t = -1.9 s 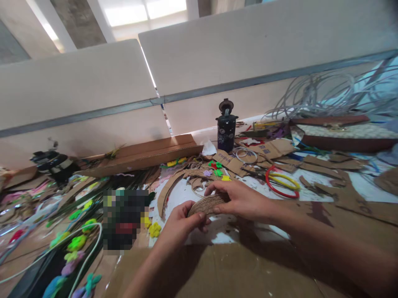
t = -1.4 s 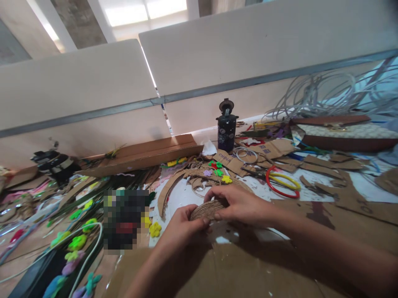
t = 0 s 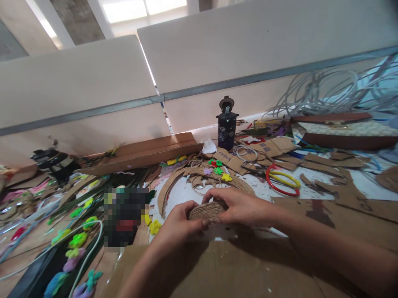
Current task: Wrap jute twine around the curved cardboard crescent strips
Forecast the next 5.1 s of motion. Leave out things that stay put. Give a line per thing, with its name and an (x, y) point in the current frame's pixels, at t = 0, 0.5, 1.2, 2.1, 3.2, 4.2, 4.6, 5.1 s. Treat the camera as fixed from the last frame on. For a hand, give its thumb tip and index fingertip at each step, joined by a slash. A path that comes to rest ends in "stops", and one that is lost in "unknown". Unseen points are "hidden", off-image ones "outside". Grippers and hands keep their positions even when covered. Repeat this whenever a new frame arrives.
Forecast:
twine-covered cardboard crescent: (205, 212) (204, 212) (196, 203) (198, 206) (207, 211) (241, 207) stops
left hand: (212, 223)/(206, 218) (213, 224)/(209, 218) (205, 211)/(202, 206) (211, 215)/(207, 209) (221, 228)/(219, 215) (265, 214)/(251, 209) (259, 219)/(251, 214) (255, 212)/(250, 215)
right hand: (220, 219)/(205, 206) (216, 220)/(203, 206) (215, 198)/(216, 202) (212, 205)/(216, 204) (219, 219)/(214, 210) (258, 209)/(261, 210) (257, 213)/(260, 213) (258, 213)/(260, 214)

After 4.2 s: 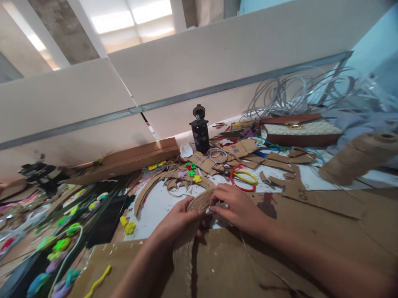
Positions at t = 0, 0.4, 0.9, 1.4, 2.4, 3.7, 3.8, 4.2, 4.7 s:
loose jute twine strand: (244, 246) (245, 247) (244, 244) (244, 246) (247, 248) (247, 247) (248, 247) (247, 248) (245, 238)
left hand: (210, 211)/(206, 207) (208, 215)/(207, 212) (207, 210)/(207, 212) (208, 213)/(209, 216) (210, 213)/(209, 215) (211, 212)/(208, 215) (211, 213)/(208, 215) (213, 216)/(211, 218) (211, 213)/(209, 213)
right hand: (213, 207)/(215, 208) (214, 210)/(215, 210) (214, 210)/(215, 211) (212, 214)/(215, 213) (213, 214)/(214, 212) (215, 209)/(216, 212) (214, 210)/(216, 212) (217, 211)/(218, 213) (216, 199)/(214, 189)

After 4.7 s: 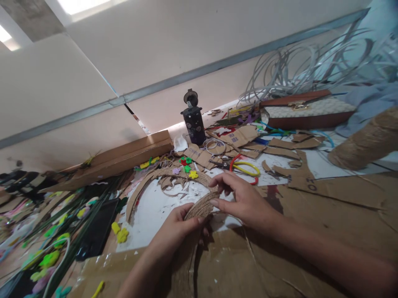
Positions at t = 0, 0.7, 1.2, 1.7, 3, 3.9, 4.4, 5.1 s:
twine-covered cardboard crescent: (199, 211) (202, 213) (200, 208) (200, 207) (175, 224) stops
red and yellow handled scissors: (238, 166) (238, 166) (238, 166) (238, 166) (235, 168) (211, 228) (213, 213) (214, 210)
loose jute twine strand: (249, 245) (250, 248) (249, 246) (252, 247) (213, 216) (196, 226) (197, 202) (194, 199)
left hand: (208, 218)/(207, 215) (213, 221)/(210, 220) (211, 215)/(207, 216) (211, 214)/(207, 213) (185, 205)/(183, 206) (183, 200)/(182, 202) (178, 197)/(178, 199) (181, 199)/(180, 202)
right hand: (214, 200)/(211, 189) (215, 220)/(208, 208) (213, 218)/(204, 199) (213, 211)/(204, 193) (248, 172)/(238, 163) (211, 225)/(204, 209) (227, 234)/(207, 204) (217, 215)/(206, 205)

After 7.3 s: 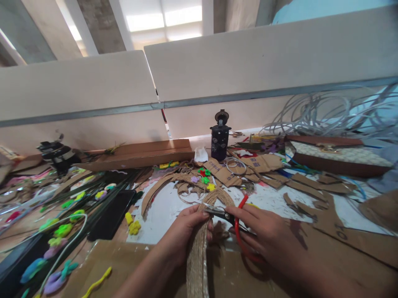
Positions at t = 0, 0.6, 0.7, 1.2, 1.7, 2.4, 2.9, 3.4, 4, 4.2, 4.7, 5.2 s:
twine-covered cardboard crescent: (198, 234) (197, 233) (197, 232) (201, 225) (211, 218) (205, 170) (206, 173) (205, 181) (202, 196) (201, 198) (202, 200) (201, 202)
red and yellow handled scissors: (238, 222) (239, 223) (240, 219) (261, 195) (267, 200) stops
loose jute twine strand: hidden hidden hidden (237, 232) (231, 231) (223, 229) (220, 203) (236, 173) hidden hidden hidden hidden
left hand: (211, 213)/(209, 214) (212, 212)/(208, 214) (212, 211)/(208, 214) (211, 214)/(206, 212) (222, 221)/(214, 213) (187, 195)/(183, 195) (187, 198)/(183, 197) (187, 193)/(183, 197) (201, 201)/(204, 205) (204, 203)/(205, 206) (206, 205)/(206, 210) (207, 206)/(207, 212)
right hand: (243, 224)/(227, 212) (241, 227)/(225, 214) (237, 223)/(226, 211) (266, 193)/(260, 191) (218, 221)/(216, 224) (218, 219)/(221, 221) (218, 203)/(222, 208) (282, 129)/(279, 125) (208, 203)/(207, 205) (207, 206)/(206, 209) (209, 206)/(208, 210) (210, 205)/(211, 211)

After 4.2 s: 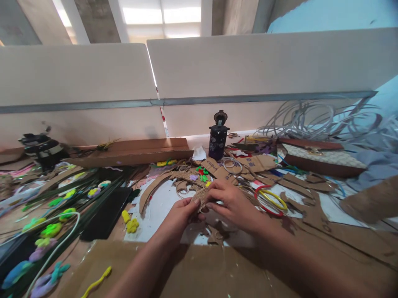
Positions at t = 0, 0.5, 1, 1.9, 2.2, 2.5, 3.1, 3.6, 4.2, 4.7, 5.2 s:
twine-covered cardboard crescent: (202, 195) (203, 197) (203, 199) (200, 199) (202, 196) (202, 195) (204, 194) (210, 199) (210, 201) (202, 194) (202, 193)
left hand: (206, 199)/(206, 203) (208, 201)/(207, 206) (209, 202)/(208, 208) (209, 211)/(207, 208) (206, 208)/(206, 203) (205, 208)/(206, 203) (205, 207)/(206, 203) (211, 214)/(209, 211) (214, 217)/(210, 216) (206, 204)/(202, 203) (207, 204)/(204, 203)
right hand: (207, 203)/(207, 206) (209, 203)/(209, 207) (210, 202)/(211, 208) (207, 207)/(209, 210) (210, 201)/(211, 202) (211, 200)/(214, 203) (211, 197)/(214, 191) (213, 205)/(212, 199) (215, 208)/(206, 197) (211, 197)/(208, 193) (211, 198)/(211, 199)

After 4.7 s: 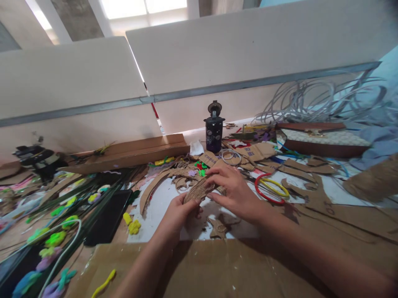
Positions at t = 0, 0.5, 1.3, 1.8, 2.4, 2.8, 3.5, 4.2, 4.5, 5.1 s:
twine-covered cardboard crescent: (200, 190) (199, 189) (205, 198) (196, 190) (197, 194) (195, 196) (195, 199) (199, 198) (200, 201) (192, 188)
loose jute twine strand: (231, 223) (231, 224) (231, 224) (230, 224) (231, 223) (231, 224) (231, 225) (208, 195) (210, 196) (214, 198)
left hand: (205, 200)/(201, 199) (205, 200)/(202, 199) (207, 212)/(203, 212) (201, 201)/(199, 197) (201, 203)/(201, 201) (202, 208)/(200, 198) (202, 206)/(202, 207) (200, 215)/(202, 206) (202, 214)/(203, 210) (195, 197)/(194, 196)
right hand: (210, 192)/(206, 188) (209, 193)/(210, 194) (211, 205)/(202, 193) (208, 194)/(206, 195) (207, 199)/(206, 199) (209, 193)/(205, 195) (209, 199)/(208, 200) (213, 187)/(202, 181) (214, 194)/(210, 193) (213, 192)/(207, 187)

